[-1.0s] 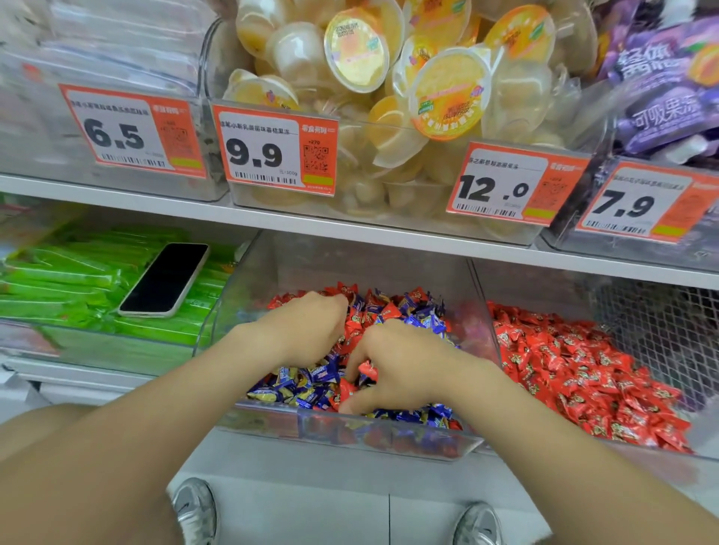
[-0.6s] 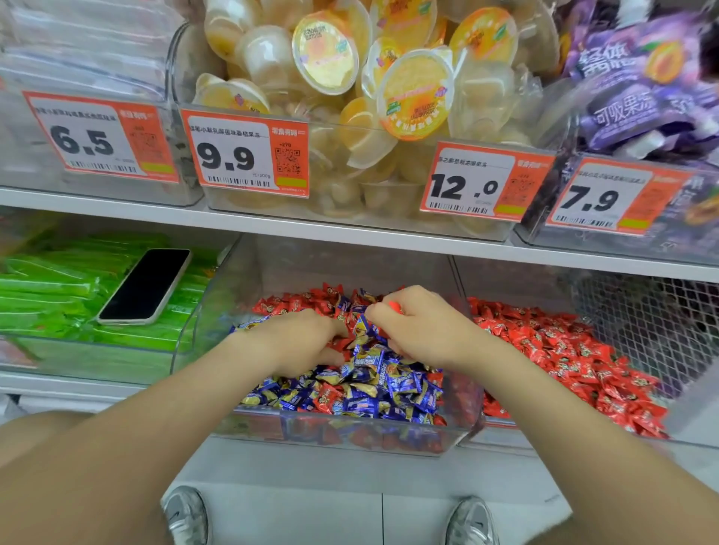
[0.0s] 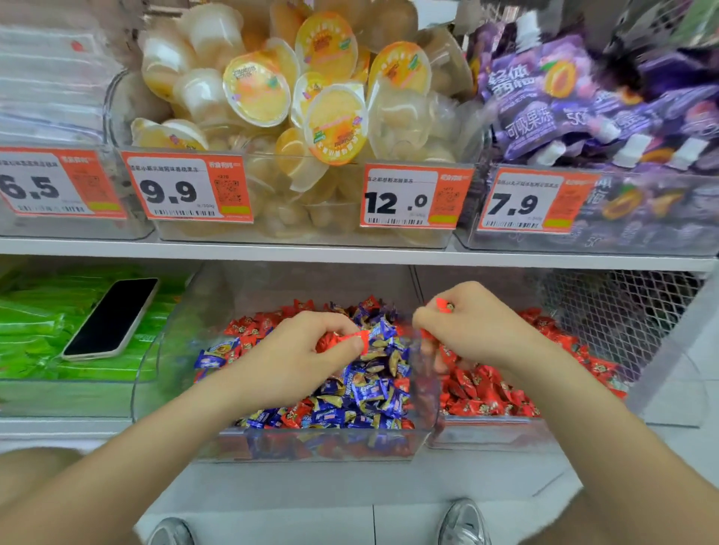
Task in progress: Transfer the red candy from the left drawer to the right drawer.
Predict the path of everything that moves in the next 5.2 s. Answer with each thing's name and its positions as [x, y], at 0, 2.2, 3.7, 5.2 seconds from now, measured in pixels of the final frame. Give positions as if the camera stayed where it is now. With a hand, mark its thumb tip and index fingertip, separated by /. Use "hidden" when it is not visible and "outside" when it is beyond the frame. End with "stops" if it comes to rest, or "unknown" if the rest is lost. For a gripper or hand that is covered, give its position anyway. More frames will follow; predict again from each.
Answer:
handful of red candies: hidden [387, 355] hidden [439, 324]
left hand: [367, 338]/[364, 355] [299, 432]/[306, 382] [283, 345]/[283, 336] [362, 314]/[356, 333]
right hand: [422, 318]/[428, 340] [375, 376]/[368, 364] [313, 329]/[312, 332] [436, 311]/[420, 311]

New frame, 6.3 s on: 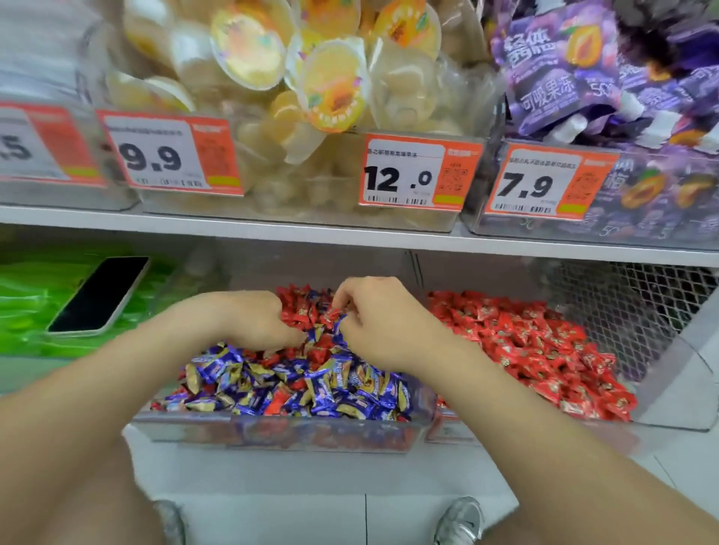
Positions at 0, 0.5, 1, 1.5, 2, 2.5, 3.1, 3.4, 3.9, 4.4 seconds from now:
scoop of red and blue candies: hidden [294, 302] [291, 301] [297, 334] hidden hidden hidden hidden hidden hidden
handful of red candies: hidden hidden hidden hidden [275, 334] [258, 312] [252, 327] [250, 335] [245, 347] [245, 327]
handful of red candies: hidden hidden hidden hidden hidden hidden [317, 322] [311, 319] [284, 351] [310, 322]
left hand: [307, 337]/[268, 346] [283, 276]/[282, 290] [283, 252]/[296, 264] [266, 348]/[290, 312] [280, 347]/[296, 332] [244, 322]/[275, 320] [260, 313]/[279, 314] [280, 377]/[283, 343] [259, 368]/[258, 353] [249, 325]/[264, 342]
right hand: [355, 316]/[342, 314] [299, 268]/[315, 283] [278, 257]/[276, 277] [328, 365]/[300, 322] [316, 340]/[305, 339] [348, 300]/[310, 313] [312, 327]/[327, 343] [313, 319]/[293, 305] [267, 369]/[263, 352] [293, 305]/[293, 315]

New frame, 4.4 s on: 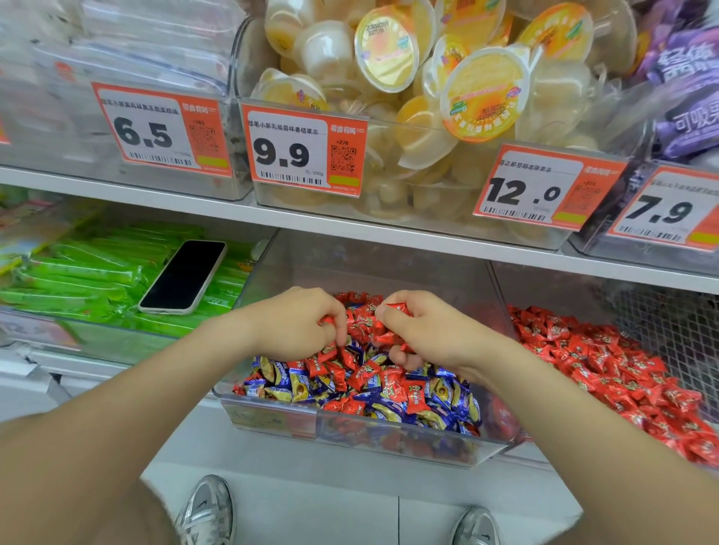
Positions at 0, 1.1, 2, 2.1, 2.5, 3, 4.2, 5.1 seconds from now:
handful of red candies: [329, 324] [337, 346] [399, 323] [435, 334] [589, 346] hidden hidden hidden
handful of red candies: [392, 326] [411, 349] [501, 336] [540, 342] [616, 367] hidden hidden hidden
left hand: [333, 322]/[346, 341] [355, 374]/[350, 363] [426, 333]/[426, 324] [465, 346]/[466, 336] [597, 358]/[596, 340] [583, 353]/[574, 353] [343, 390]/[357, 390] [377, 408]/[382, 373]
right hand: [377, 308]/[375, 317] [401, 371]/[421, 360] [464, 314]/[478, 339] [512, 317]/[529, 349] [598, 395]/[577, 339] [572, 375]/[554, 328] [420, 348]/[426, 363] [379, 385]/[376, 336]

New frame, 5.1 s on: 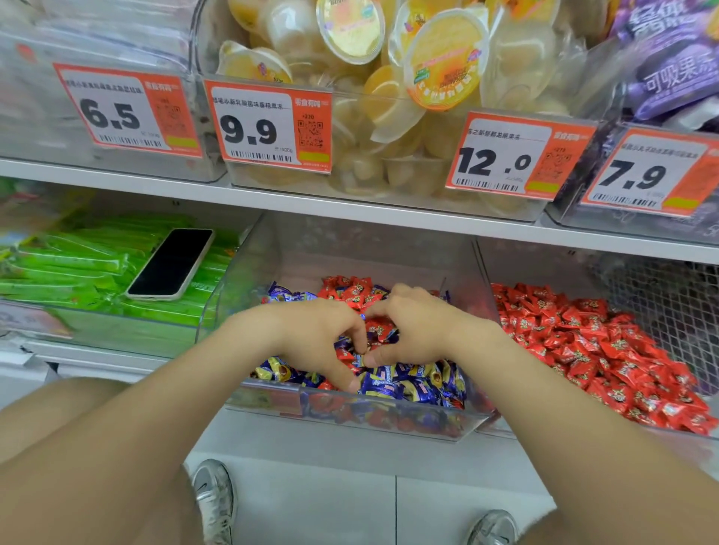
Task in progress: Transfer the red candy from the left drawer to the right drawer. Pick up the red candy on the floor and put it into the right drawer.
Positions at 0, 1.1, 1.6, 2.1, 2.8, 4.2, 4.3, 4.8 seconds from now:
handful of red candies: hidden [360, 306] [339, 281] [337, 296] [518, 307] hidden hidden hidden
handful of red candies: hidden hidden [374, 303] [385, 296] [558, 319] hidden hidden hidden
left hand: [360, 384]/[366, 351] [360, 327]/[378, 293] [352, 292]/[351, 279] [357, 307]/[348, 295] [528, 318]/[547, 273] [418, 370]/[429, 370] [434, 427]/[441, 428] [386, 540]/[380, 544]
right hand: [364, 363]/[363, 317] [405, 292]/[389, 304] [361, 315]/[365, 323] [374, 274]/[385, 296] [522, 295]/[511, 319] [462, 453]/[446, 461] [466, 489]/[452, 485] [464, 541]/outside

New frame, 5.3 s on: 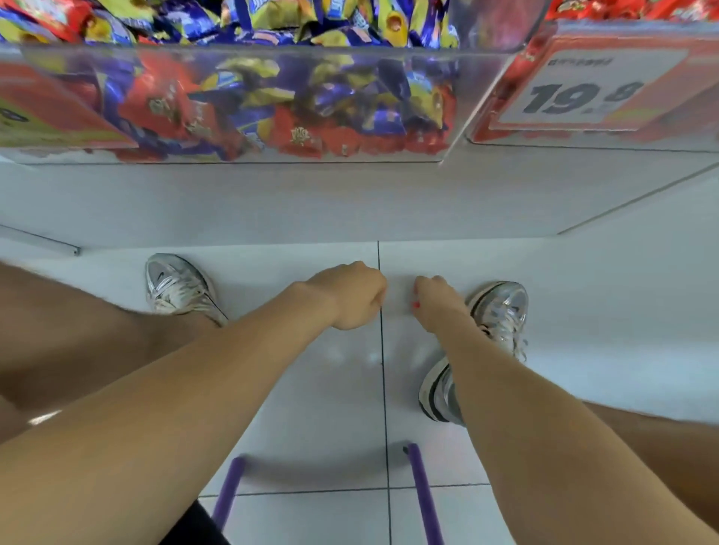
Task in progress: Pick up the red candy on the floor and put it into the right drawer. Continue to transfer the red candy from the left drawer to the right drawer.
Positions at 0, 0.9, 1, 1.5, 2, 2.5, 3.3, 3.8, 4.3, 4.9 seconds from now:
left hand: [368, 298]/[373, 305] [456, 126]/[506, 157] outside outside [227, 121]/outside outside outside [254, 94]/[256, 86] outside/[244, 36] [269, 98]/[258, 103]
right hand: [423, 303]/[422, 293] outside/[610, 59] outside outside [341, 106]/outside outside [411, 46]/[386, 34] outside/[321, 1] outside outside

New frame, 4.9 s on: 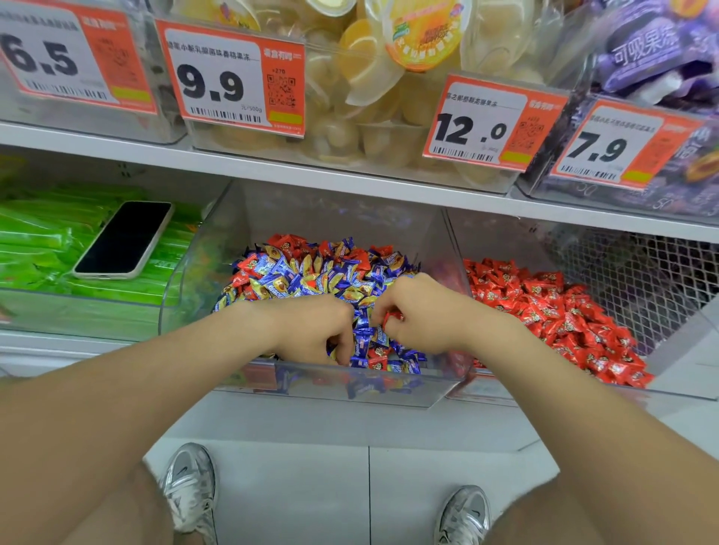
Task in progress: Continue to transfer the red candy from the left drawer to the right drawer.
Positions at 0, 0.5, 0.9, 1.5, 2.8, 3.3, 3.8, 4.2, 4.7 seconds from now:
handful of red candies: [391, 318] [384, 332] [379, 343] [397, 312] [398, 335] [434, 293] [544, 302] hidden hidden
handful of red candies: hidden [319, 305] [320, 335] [335, 330] hidden [357, 285] hidden hidden hidden
left hand: [347, 372]/[337, 369] [325, 332]/[317, 319] [321, 376]/[331, 358] [344, 342]/[342, 346] [331, 360]/[340, 343] [388, 277]/[372, 302] [557, 310]/[542, 305] [489, 287]/[486, 298] [318, 338]/[322, 325]
right hand: [395, 318]/[390, 335] [379, 359]/[378, 347] [373, 355]/[398, 342] [390, 310]/[369, 310] [369, 292]/[383, 319] [414, 250]/[407, 279] [558, 297]/[526, 294] [538, 281]/[519, 299] [353, 320]/[341, 324]

